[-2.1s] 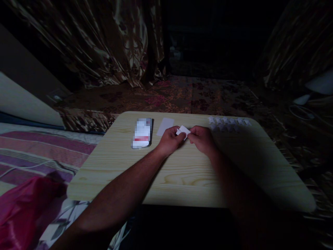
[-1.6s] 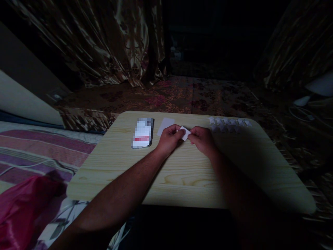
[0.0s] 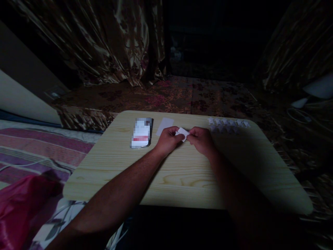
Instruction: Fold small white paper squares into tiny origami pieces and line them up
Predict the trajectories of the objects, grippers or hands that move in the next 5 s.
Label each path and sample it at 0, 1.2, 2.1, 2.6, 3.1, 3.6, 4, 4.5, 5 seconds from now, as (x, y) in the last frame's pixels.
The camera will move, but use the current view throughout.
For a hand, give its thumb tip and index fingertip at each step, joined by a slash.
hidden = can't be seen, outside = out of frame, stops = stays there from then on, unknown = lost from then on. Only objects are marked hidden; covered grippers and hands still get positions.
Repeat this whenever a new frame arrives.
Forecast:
folded white paper piece: (183, 133) (183, 134) (184, 136) (181, 141) (183, 144) (184, 144) (185, 146) stops
left hand: (185, 136)/(184, 135) (186, 137)/(184, 137) (184, 132)/(183, 134) (185, 136)/(182, 138) (185, 138)/(185, 140) (184, 142)/(183, 142) stops

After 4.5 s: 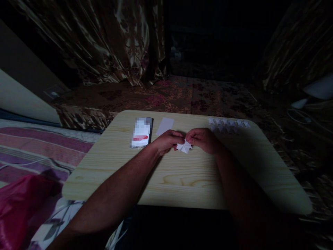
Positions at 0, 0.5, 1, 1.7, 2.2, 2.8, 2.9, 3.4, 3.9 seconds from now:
left hand: (185, 143)/(185, 144) (185, 144)/(184, 144) (185, 145)/(185, 145) (185, 146)/(186, 146) (185, 149)/(186, 148) (185, 149)/(186, 149) (185, 149)/(186, 149) (186, 149)/(186, 148) (187, 147)/(185, 147)

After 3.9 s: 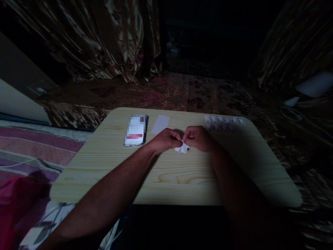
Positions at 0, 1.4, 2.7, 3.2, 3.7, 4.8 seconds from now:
folded white paper piece: (183, 147) (184, 144) (182, 136) (182, 137) (180, 136) (178, 137)
left hand: (182, 145)/(181, 145) (186, 141)/(182, 143) (184, 136)/(182, 136) (185, 135)/(181, 136) (183, 133)/(179, 134) (182, 134)/(178, 133)
right hand: (184, 142)/(185, 140) (187, 139)/(187, 137) (186, 134)/(186, 135) (186, 133)/(186, 135) (183, 135)/(184, 136) (182, 136)/(183, 138)

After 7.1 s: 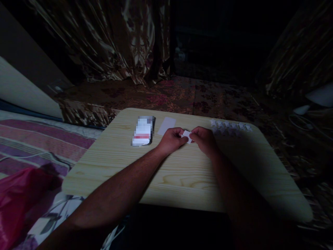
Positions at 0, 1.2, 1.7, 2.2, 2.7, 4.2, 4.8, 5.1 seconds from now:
left hand: (189, 140)/(187, 138) (190, 137)/(187, 138) (189, 136)/(187, 138) (189, 137)/(187, 137) (190, 138)/(188, 136) (191, 137)/(187, 136) (187, 135)/(190, 131) (186, 136)/(190, 131)

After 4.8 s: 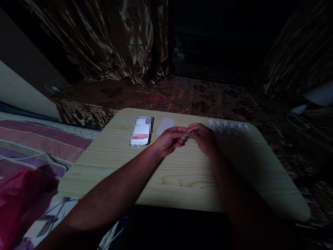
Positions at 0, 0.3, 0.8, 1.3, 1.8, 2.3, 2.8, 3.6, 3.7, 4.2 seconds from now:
folded white paper piece: (185, 136) (184, 136) (186, 139) (183, 126) (185, 131) (186, 136) (186, 137) (188, 138) (187, 137) (186, 136)
left hand: (186, 135)/(188, 131) (185, 137)/(188, 131) (185, 138)/(187, 131) (182, 129)/(178, 128) (186, 133)/(184, 125) (185, 134)/(185, 133) (186, 135)/(185, 133) (186, 134)/(185, 133) (187, 134)/(185, 132) (187, 134)/(183, 130)

